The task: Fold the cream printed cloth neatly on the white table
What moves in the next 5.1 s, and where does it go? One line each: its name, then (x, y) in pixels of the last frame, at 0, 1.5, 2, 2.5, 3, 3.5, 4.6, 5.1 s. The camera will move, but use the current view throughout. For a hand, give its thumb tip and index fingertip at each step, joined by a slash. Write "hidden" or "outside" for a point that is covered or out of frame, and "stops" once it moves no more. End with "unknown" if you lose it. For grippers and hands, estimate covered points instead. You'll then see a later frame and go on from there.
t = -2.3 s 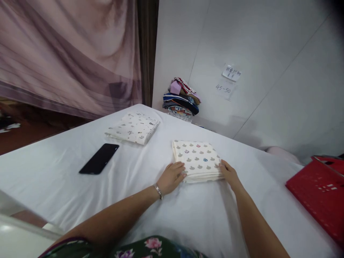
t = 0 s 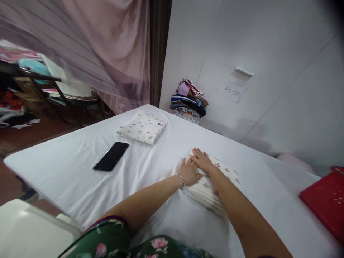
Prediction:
left hand: (203, 176)/(201, 161) (193, 171)/(190, 159) (192, 171)/(189, 159) (192, 170)/(189, 159) (213, 189)/(214, 177) (213, 190)/(215, 177) (202, 173)/(201, 163) (193, 165)/(186, 156)
right hand: (190, 156)/(191, 151) (237, 181)/(235, 173) (235, 174)/(234, 165) (234, 173)/(232, 165) (232, 171)/(230, 166) (236, 169)/(233, 164) (219, 181)/(221, 171) (238, 186)/(242, 183)

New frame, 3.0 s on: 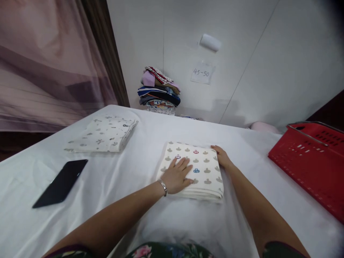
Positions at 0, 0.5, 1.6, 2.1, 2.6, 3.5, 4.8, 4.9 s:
left hand: (193, 181)/(194, 167) (193, 181)/(194, 167) (180, 168)/(179, 157) (170, 162)/(163, 154) (170, 163)/(162, 157) (181, 176)/(176, 172) (183, 187)/(180, 182) (184, 187)/(181, 182)
right hand: (212, 154)/(210, 150) (215, 152)/(212, 147) (199, 169)/(201, 158) (217, 169)/(221, 163) (212, 174)/(213, 165) (220, 167)/(223, 157) (181, 162)/(182, 154) (181, 161)/(182, 154)

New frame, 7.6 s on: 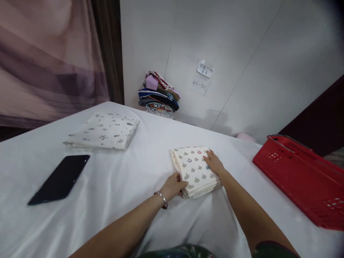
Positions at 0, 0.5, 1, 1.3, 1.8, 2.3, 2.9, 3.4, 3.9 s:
cream cloth with gray car print: (197, 169) (199, 170) (183, 172) (184, 172) (187, 172) stops
left hand: (188, 184)/(183, 180) (189, 184)/(184, 179) (157, 166)/(155, 164) (160, 161)/(157, 151) (172, 165)/(166, 154) (160, 163)/(157, 162) (164, 185)/(167, 178) (173, 189)/(173, 182) (174, 185)/(173, 184)
right hand: (205, 157)/(207, 151) (215, 161)/(217, 159) (209, 180)/(211, 171) (209, 180)/(213, 172) (209, 181)/(213, 172) (209, 183)/(213, 173) (210, 199)/(207, 184) (200, 202)/(197, 191) (199, 197)/(195, 191)

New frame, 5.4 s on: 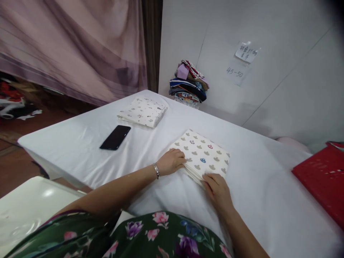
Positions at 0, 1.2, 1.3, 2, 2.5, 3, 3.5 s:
left hand: (185, 166)/(185, 164) (182, 166)/(185, 163) (181, 168)/(187, 162) (188, 174)/(193, 160) (189, 169)/(191, 156) (192, 152)/(192, 142) (190, 149)/(190, 141)
right hand: (206, 183)/(202, 177) (204, 185)/(200, 177) (204, 186)/(200, 177) (205, 185)/(199, 177) (202, 177)/(201, 164) (206, 158)/(208, 148) (211, 152)/(213, 147)

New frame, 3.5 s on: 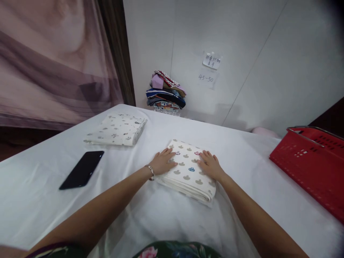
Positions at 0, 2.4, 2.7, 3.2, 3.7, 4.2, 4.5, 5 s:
cream cloth with gray car print: (189, 168) (189, 162) (190, 162) (186, 159) (188, 161) (182, 163) (176, 166) (181, 171)
left hand: (177, 162)/(176, 152) (169, 163)/(162, 155) (168, 169)/(161, 157) (169, 167)/(164, 156) (167, 160)/(157, 154) (162, 154)/(154, 149) (152, 153)/(147, 154) (152, 158)/(142, 153)

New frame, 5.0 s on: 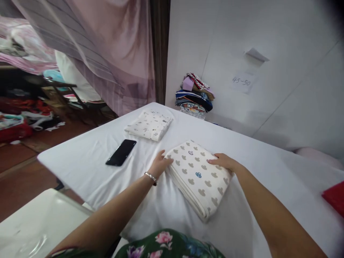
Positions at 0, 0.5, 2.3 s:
cream cloth with gray car print: (198, 176) (209, 175) (238, 193)
left hand: (173, 157)/(165, 149) (181, 152)/(174, 152) (246, 174)/(237, 163)
right hand: (209, 160)/(211, 158) (221, 168)/(224, 170) (243, 189)/(244, 165)

